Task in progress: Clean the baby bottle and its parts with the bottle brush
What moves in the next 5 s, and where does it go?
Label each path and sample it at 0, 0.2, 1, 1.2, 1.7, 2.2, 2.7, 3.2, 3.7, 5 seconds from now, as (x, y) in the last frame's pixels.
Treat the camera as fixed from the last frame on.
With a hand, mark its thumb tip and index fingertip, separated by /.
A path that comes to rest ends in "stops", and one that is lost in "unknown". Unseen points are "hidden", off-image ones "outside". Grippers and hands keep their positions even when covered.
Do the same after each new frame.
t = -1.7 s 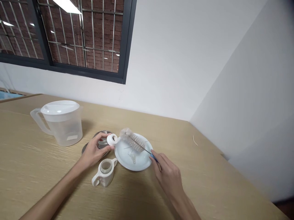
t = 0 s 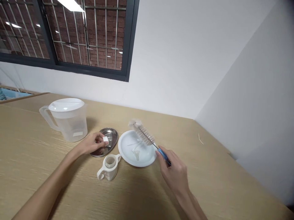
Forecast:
bottle brush with blue handle: (150, 141) (150, 141) (150, 142) (150, 142) (150, 142) (149, 142) (149, 142) (156, 138) (170, 134) (168, 134)
white bottle collar ring: (106, 141) (106, 139) (100, 134) (101, 136) (100, 133) (101, 137) (102, 139) stops
clear silicone bottle nipple: (136, 154) (136, 154) (136, 154) (136, 154) (136, 154) (136, 154) (136, 154) (136, 154) (136, 154) (140, 141)
left hand: (108, 143)/(105, 140) (109, 140)/(106, 140) (104, 136)/(99, 131) (104, 137)/(100, 134) (103, 135)/(102, 130) (103, 140)/(101, 134) (103, 142)/(101, 137) (101, 130)/(99, 135) (139, 142)/(128, 146) (142, 140)/(138, 141)
right hand: (159, 154)/(158, 148) (159, 154)/(158, 148) (158, 153)/(157, 148) (158, 154)/(157, 148) (158, 154)/(157, 148) (158, 154)/(157, 148) (158, 154)/(157, 148) (163, 150)/(163, 146) (175, 146)/(173, 143) (174, 146)/(172, 143)

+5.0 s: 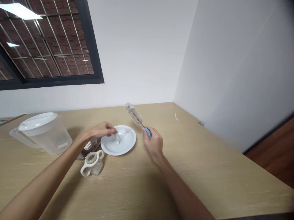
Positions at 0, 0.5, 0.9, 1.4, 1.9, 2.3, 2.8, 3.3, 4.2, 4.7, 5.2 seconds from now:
bottle brush with blue handle: (139, 121) (125, 129) (121, 133) (121, 135) (123, 133) (124, 133) (121, 134) (120, 137) (125, 133) (126, 132) (122, 132)
clear silicone bottle nipple: (117, 134) (101, 130) (98, 134) (99, 135) (99, 136) (100, 135) (97, 135) (96, 135) (97, 136) (95, 136) (95, 134)
left hand: (117, 132)/(116, 135) (101, 132)/(102, 128) (97, 135)/(99, 131) (97, 136)/(99, 132) (97, 137)/(100, 134) (96, 136)/(98, 132) (94, 135)/(96, 132) (96, 138)/(94, 135) (96, 140)/(95, 136) (95, 138)/(93, 136) (93, 136)/(92, 136)
right hand: (144, 130)/(144, 127) (134, 137)/(133, 133) (130, 140)/(129, 136) (130, 141)/(129, 137) (131, 140)/(130, 136) (133, 140)/(132, 135) (130, 142)/(128, 136) (130, 142)/(128, 137) (134, 139)/(132, 135) (134, 139)/(132, 134) (131, 140)/(129, 136)

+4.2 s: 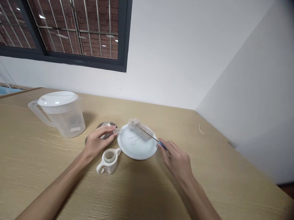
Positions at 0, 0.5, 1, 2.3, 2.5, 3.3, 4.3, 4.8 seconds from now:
bottle brush with blue handle: (149, 135) (151, 134) (148, 134) (146, 136) (142, 140) (149, 134) (142, 137) (139, 139)
clear silicone bottle nipple: (117, 131) (115, 129) (115, 128) (116, 131) (115, 131) (116, 128) (113, 126) (113, 129)
left hand: (115, 135)/(116, 130) (116, 132)/(112, 129) (113, 130)/(112, 129) (117, 135)/(116, 129) (116, 135)/(114, 129) (116, 133)/(113, 126) (113, 130)/(109, 128) (114, 131)/(109, 129)
right hand: (160, 146)/(158, 140) (160, 145)/(158, 139) (158, 147)/(156, 141) (157, 148)/(155, 141) (155, 149)/(153, 142) (160, 147)/(158, 141) (154, 148)/(152, 142) (152, 151)/(150, 143)

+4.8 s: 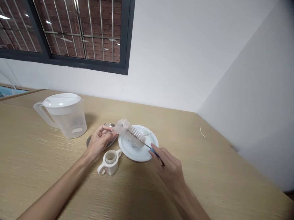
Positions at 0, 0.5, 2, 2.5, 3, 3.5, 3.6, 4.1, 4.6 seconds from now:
bottle brush with blue handle: (140, 141) (146, 137) (146, 139) (149, 137) (144, 140) (143, 141) (140, 142) (141, 141) (149, 137)
left hand: (115, 132)/(111, 131) (113, 131)/(108, 130) (114, 131)/(110, 130) (113, 130)/(111, 125) (118, 135)/(113, 123) (117, 136)/(111, 123) (118, 137)/(112, 123) (118, 137)/(111, 124) (117, 136)/(115, 127)
right hand: (153, 153)/(151, 145) (160, 149)/(158, 141) (158, 152)/(155, 144) (160, 149)/(158, 142) (157, 151)/(155, 144) (157, 152)/(155, 145) (156, 152)/(153, 145) (157, 152)/(155, 145) (160, 149)/(159, 142)

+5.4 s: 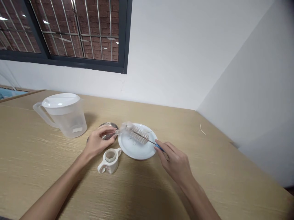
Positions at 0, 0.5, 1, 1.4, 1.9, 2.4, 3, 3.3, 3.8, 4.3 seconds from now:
bottle brush with blue handle: (144, 138) (145, 137) (142, 138) (149, 135) (150, 137) (149, 136) (145, 140) (146, 140) (151, 135) (151, 134)
clear silicone bottle nipple: (118, 132) (115, 127) (114, 127) (118, 131) stops
left hand: (116, 136)/(117, 131) (112, 129)/(114, 130) (111, 128)/(114, 128) (117, 135)/(115, 125) (115, 137)/(117, 129) (115, 137)/(117, 131) (115, 137)/(115, 132) (115, 138)/(114, 132) (117, 137)/(114, 132) (118, 137)/(114, 131)

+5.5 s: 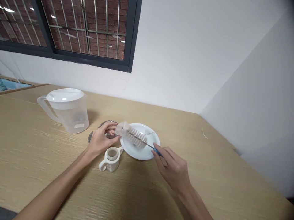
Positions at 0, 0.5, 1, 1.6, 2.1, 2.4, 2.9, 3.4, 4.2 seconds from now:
bottle brush with blue handle: (141, 141) (141, 140) (154, 135) (155, 134) (171, 133) (172, 138) (168, 145) (169, 152) (169, 152)
clear silicone bottle nipple: (117, 131) (116, 131) (97, 127) (97, 140) (97, 140) (97, 140) hidden hidden hidden
left hand: (120, 136)/(117, 124) (119, 135)/(116, 124) (102, 124)/(98, 123) (101, 134)/(93, 138) (101, 121)/(95, 132) (113, 123)/(109, 130) (150, 133)/(145, 132) (151, 130)/(146, 131) (157, 138)/(149, 133)
right hand: (157, 151)/(156, 144) (157, 151)/(156, 144) (162, 148)/(163, 142) (164, 147)/(165, 141) (174, 142)/(177, 139) (174, 147)/(172, 148) (166, 148)/(167, 149) (161, 129)/(160, 133) (161, 130)/(159, 133)

